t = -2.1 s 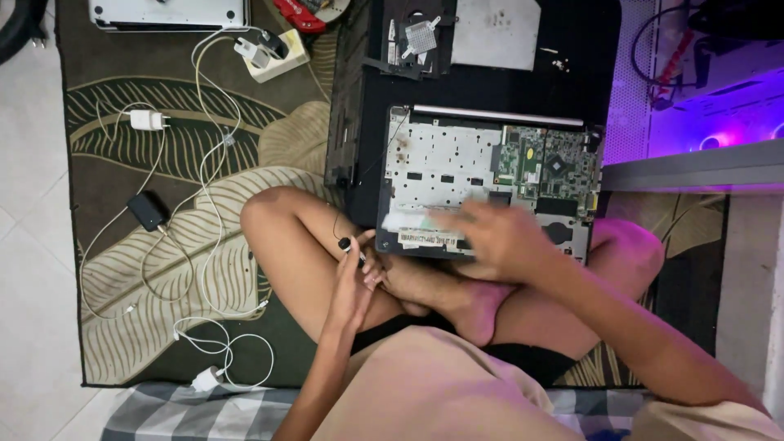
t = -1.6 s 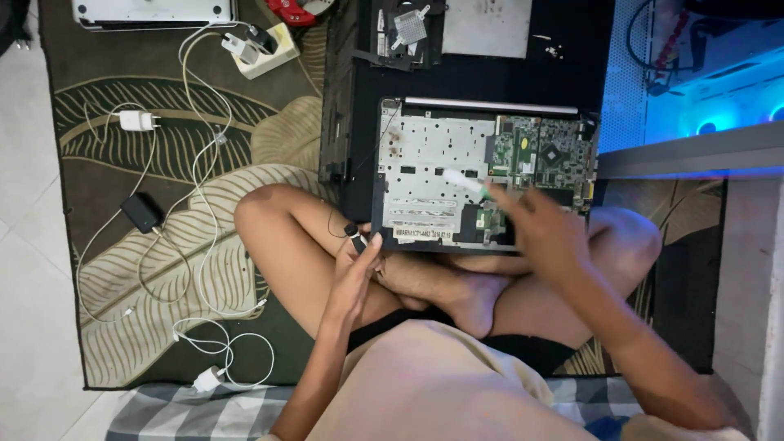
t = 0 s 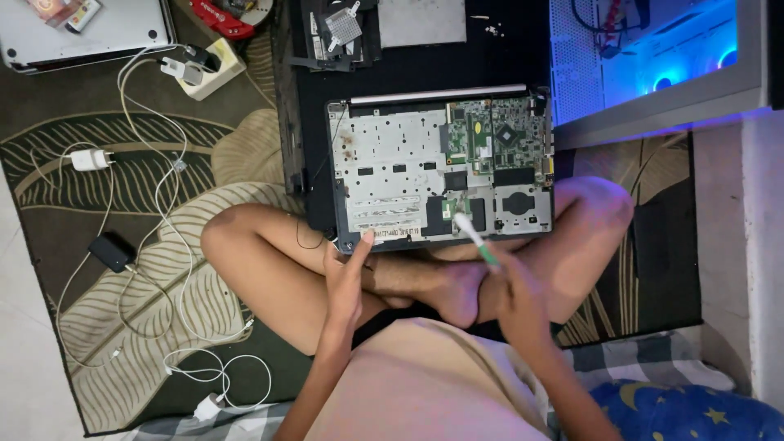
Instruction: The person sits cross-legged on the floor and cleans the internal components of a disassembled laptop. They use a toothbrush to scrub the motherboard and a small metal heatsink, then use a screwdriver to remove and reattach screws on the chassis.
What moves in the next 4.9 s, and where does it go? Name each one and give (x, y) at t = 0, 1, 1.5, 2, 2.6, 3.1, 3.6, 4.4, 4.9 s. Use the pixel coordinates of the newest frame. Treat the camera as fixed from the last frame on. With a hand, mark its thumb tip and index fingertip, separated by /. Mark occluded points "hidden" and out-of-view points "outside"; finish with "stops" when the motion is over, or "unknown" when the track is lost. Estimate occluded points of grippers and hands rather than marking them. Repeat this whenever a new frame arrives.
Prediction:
green and white toothbrush: (486, 254) (484, 210) (392, 219) (383, 262) (495, 244) (492, 258) (530, 244) (521, 273) (457, 258)
black and silver screwdriver: hidden hidden (308, 253) (308, 258) (320, 246) (326, 248) stops
left hand: (377, 235)/(363, 230) (375, 233)/(364, 230) (315, 238)/(332, 237) (307, 234)/(326, 242) (356, 231)/(334, 240) (362, 231)/(339, 241) (363, 232)/(340, 240) (361, 229)/(338, 239) (360, 237)/(346, 241)
right hand: (501, 277)/(489, 249) (494, 231)/(483, 204) (418, 245)/(392, 214) (415, 274)/(377, 257) (504, 259)/(497, 233) (513, 277)/(494, 253) (540, 274)/(536, 254) (528, 301)/(540, 282) (477, 278)/(467, 255)

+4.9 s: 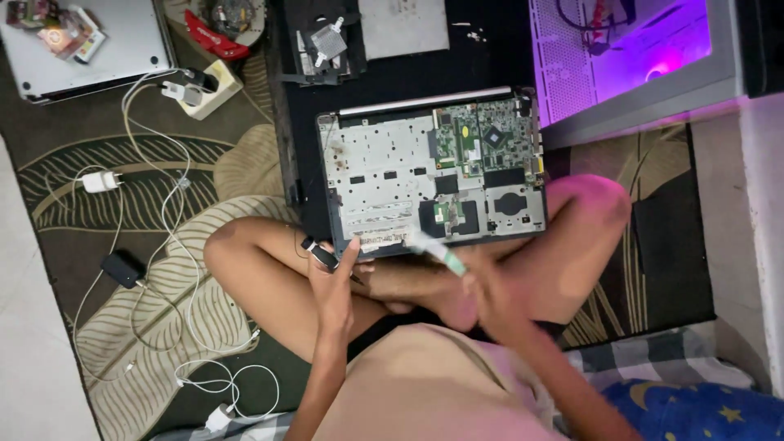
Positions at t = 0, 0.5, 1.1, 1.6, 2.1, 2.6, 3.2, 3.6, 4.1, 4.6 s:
green and white toothbrush: (453, 262) (479, 241) (484, 268) (473, 216) (390, 74) (380, 80) stops
black and silver screwdriver: (323, 256) (307, 284) (359, 301) (358, 268) (328, 276) (409, 250) (515, 201) (506, 94) (499, 98) (495, 102)
left hand: (354, 245)/(341, 250) (341, 268)/(340, 250) (429, 267)/(410, 243) (416, 257)/(397, 244) (345, 280)/(348, 257) (405, 282)/(413, 264) (427, 150)/(428, 129) (438, 138)/(436, 120) (436, 137)/(430, 115) (434, 134)/(427, 114)
right hand: (473, 282)/(462, 260) (496, 252)/(485, 237) (501, 287)/(502, 265) (480, 235)/(480, 211) (389, 74)/(394, 67) (433, 239)/(419, 216) (516, 199)/(514, 206) (517, 85)/(499, 91) (478, 101)/(482, 101) (475, 107)/(475, 106)

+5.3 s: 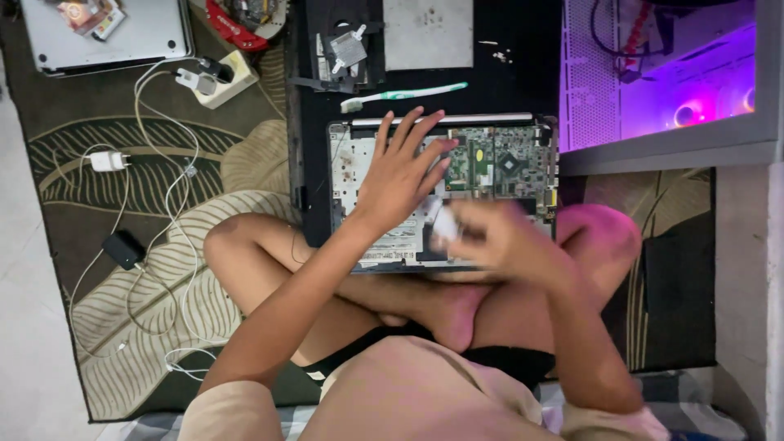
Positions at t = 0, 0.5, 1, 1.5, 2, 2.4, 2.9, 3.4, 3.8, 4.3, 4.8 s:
green and white toothbrush: (402, 94) (402, 94) (403, 95) (448, 112) (472, 181) (476, 181) (477, 184) (482, 177) (483, 178) (476, 181) (479, 173)
black and silver screwdriver: (446, 224) (415, 232) stops
left hand: (448, 160)/(451, 145) (443, 161)/(450, 138) (443, 163)/(445, 143) (443, 161)/(452, 145) (440, 161)/(430, 152) (440, 160)/(431, 150) (427, 155)/(431, 150) (433, 155)/(431, 140) (435, 157)/(432, 133) stops
right hand: (443, 249)/(444, 222) (422, 262)/(425, 214) (426, 96)/(422, 78) (464, 131)/(470, 119) (490, 210)/(475, 175) (492, 212)/(479, 172) (489, 211)/(480, 175) (492, 206)/(487, 168) (491, 209)/(485, 171) (484, 207)/(478, 172) (487, 196)/(482, 162)

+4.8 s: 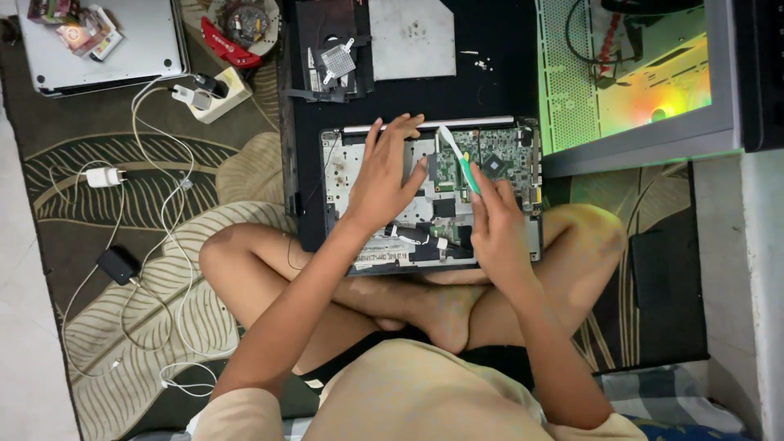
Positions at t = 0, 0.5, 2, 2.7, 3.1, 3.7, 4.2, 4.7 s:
green and white toothbrush: (468, 174) (464, 177) (504, 222) (461, 104) (385, 109) (356, 115) (442, 126) (542, 254)
small silver metal heatsink: (338, 61) (338, 61) (338, 61) (338, 61) (338, 61) (338, 61) (335, 59) (341, 77)
left hand: (423, 158)/(421, 135) (423, 158)/(419, 139) (422, 161)/(438, 148) (430, 156)/(424, 142) (433, 167)/(422, 161) (408, 142)/(401, 142) (344, 71)/(324, 41) (346, 84)/(346, 77)
right hand: (477, 195)/(470, 162) (467, 201)/(466, 165) (510, 243)/(507, 212) (471, 121)/(465, 100) (408, 105)/(397, 104) (410, 114)/(406, 108) (484, 140)/(475, 125) (534, 282)/(526, 261)

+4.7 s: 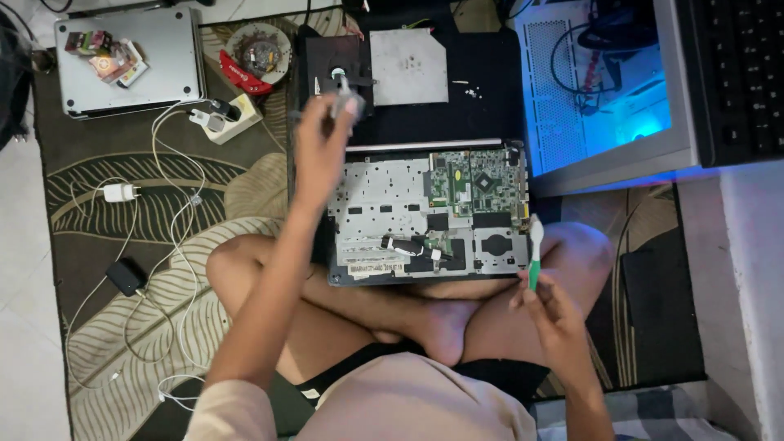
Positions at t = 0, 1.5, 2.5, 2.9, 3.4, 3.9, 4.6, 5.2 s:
green and white toothbrush: (534, 271) (490, 257) (473, 275) (482, 284) (456, 265) (455, 258) (440, 281) (467, 284)
small silver metal heatsink: (348, 104) (434, 248) (419, 242) (412, 245) (419, 256) (424, 257) (415, 238) (406, 239)
left hand: (352, 110)/(352, 105) (417, 236)/(440, 219) (406, 236)/(413, 245) (399, 234)/(413, 238) (385, 226)/(433, 226) (387, 227)/(442, 212) (381, 214)/(414, 226) (388, 212)/(405, 222)
right hand: (527, 297)/(519, 277) (503, 278)/(492, 251) (493, 291)/(475, 268) (489, 297)/(480, 273) (480, 286)/(462, 262) (481, 285)/(456, 256) (465, 305)/(442, 283) (477, 298)/(466, 276)

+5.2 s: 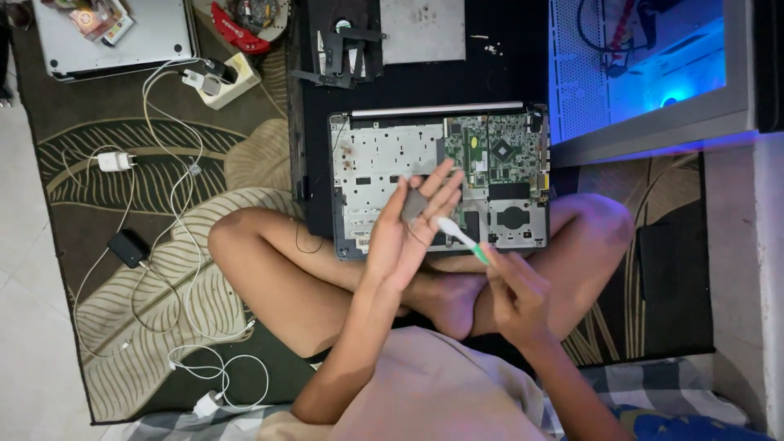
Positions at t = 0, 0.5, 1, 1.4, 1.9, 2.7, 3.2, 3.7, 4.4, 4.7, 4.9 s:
green and white toothbrush: (480, 254) (495, 230) (485, 227) (461, 251) (457, 249) (460, 221) (464, 229) (445, 247) (446, 239) (457, 231) (462, 232)
small silver metal heatsink: (415, 206) (418, 213) (422, 215) (422, 215) (417, 215) (420, 211) (414, 203) (412, 196) (415, 203) (410, 214) (406, 219)
left hand: (396, 176)/(414, 187) (408, 182)/(424, 191) (410, 188)/(425, 202) (397, 179)/(434, 200) (380, 180)/(430, 184) (369, 190)/(432, 152) (371, 186)/(419, 168) (361, 183)/(396, 197) (374, 181)/(413, 167) (388, 173)/(437, 166) (399, 173)/(447, 180)
right hand: (490, 268)/(479, 245) (511, 244)/(498, 217) (504, 245)/(486, 219) (477, 266)/(460, 245) (478, 271)/(456, 243) (484, 251)/(464, 218) (475, 256)/(466, 225) (460, 268)/(445, 241) (468, 264)/(447, 233) (482, 256)/(460, 228) (493, 256)/(467, 229)

